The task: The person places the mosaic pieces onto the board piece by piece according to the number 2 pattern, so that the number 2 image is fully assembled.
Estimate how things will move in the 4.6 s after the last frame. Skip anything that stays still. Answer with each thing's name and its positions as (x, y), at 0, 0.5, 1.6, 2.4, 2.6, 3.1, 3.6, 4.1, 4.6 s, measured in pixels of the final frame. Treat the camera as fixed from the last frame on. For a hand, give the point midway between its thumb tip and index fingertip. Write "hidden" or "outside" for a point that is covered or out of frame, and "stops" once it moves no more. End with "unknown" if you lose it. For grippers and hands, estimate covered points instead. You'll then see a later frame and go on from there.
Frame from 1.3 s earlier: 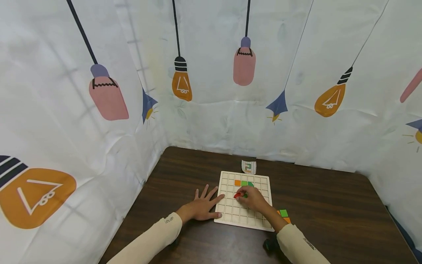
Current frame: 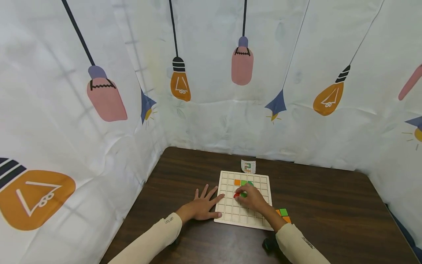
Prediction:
light green square mosaic tile: (284, 212) (284, 212) (284, 212) (284, 210) (284, 209) (283, 209) (284, 208) (285, 203) (282, 202)
right hand: (229, 198) (238, 193) (278, 209) (279, 211) (279, 212) (278, 212) (277, 211) (279, 205) (276, 204)

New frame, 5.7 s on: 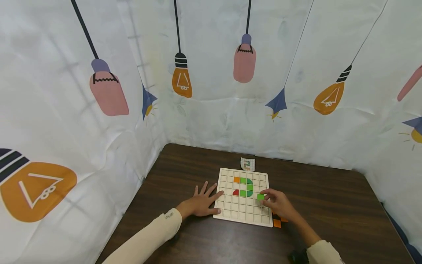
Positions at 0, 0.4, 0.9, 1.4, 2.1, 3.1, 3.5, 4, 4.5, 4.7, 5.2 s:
light green square mosaic tile: (260, 197) (253, 196) (245, 196) (237, 198) stops
right hand: (255, 200) (248, 199) (239, 200) (230, 202) (228, 202) (229, 203) (238, 207) (263, 212) (279, 220) stops

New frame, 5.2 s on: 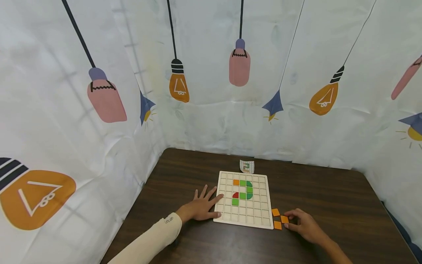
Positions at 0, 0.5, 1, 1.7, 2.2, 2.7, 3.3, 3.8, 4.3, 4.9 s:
orange square mosaic tile: (285, 219) (285, 219) (285, 218) (286, 214) (284, 214) (274, 209) (261, 208) (249, 206) (241, 207) (237, 208)
right hand: (279, 224) (278, 221) (278, 220) (278, 215) (276, 216) (266, 213) (254, 211) (242, 210) (234, 209) (229, 212)

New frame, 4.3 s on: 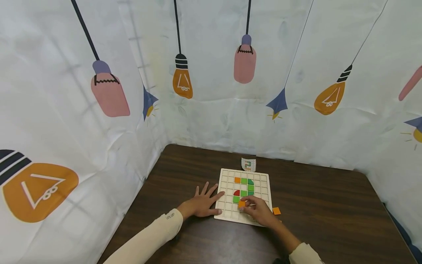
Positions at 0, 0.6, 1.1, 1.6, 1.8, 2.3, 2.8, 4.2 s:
right hand: (235, 207) (230, 209) (229, 209) (230, 209) (229, 209) (230, 209) (230, 210) (273, 209)

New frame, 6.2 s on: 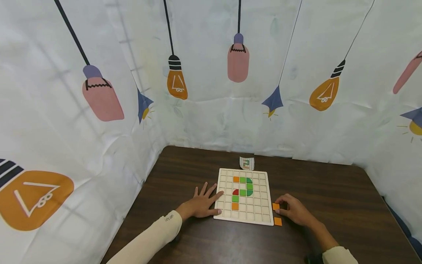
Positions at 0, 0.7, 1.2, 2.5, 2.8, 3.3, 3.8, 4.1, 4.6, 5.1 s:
orange square mosaic tile: (276, 207) (276, 206) (277, 204) (259, 205) (253, 205) (247, 206) (243, 206) stops
right hand: (271, 209) (270, 209) (268, 206) (251, 209) (246, 208) (239, 209) (236, 210) stops

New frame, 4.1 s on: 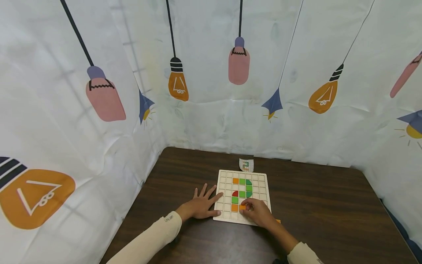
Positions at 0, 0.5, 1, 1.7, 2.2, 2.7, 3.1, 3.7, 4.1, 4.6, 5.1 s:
orange square mosaic tile: (279, 221) (279, 221) (279, 221) (279, 221) (279, 221) (278, 223) (277, 222) (278, 222) (280, 222) (278, 219) (271, 216)
right hand: (234, 211) (235, 211) (234, 212) (251, 210) (269, 222) (270, 226) (270, 225) (271, 225) (271, 226) (268, 221) (262, 219)

